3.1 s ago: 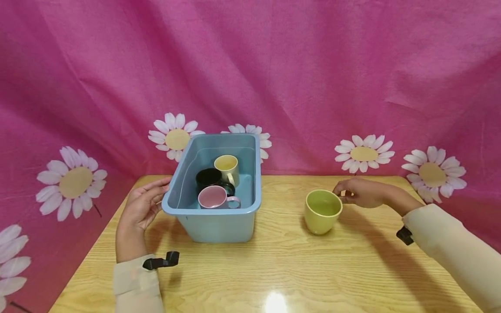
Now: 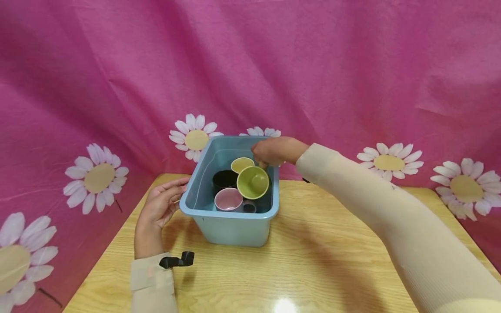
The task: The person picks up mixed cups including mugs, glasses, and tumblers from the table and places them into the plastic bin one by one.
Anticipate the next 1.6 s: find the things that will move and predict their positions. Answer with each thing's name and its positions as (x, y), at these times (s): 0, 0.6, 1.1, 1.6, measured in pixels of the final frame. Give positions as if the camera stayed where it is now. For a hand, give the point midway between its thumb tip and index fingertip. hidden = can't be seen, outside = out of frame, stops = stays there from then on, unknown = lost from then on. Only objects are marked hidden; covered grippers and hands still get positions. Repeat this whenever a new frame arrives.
large green mug: hidden (255, 195) (255, 189) (256, 184)

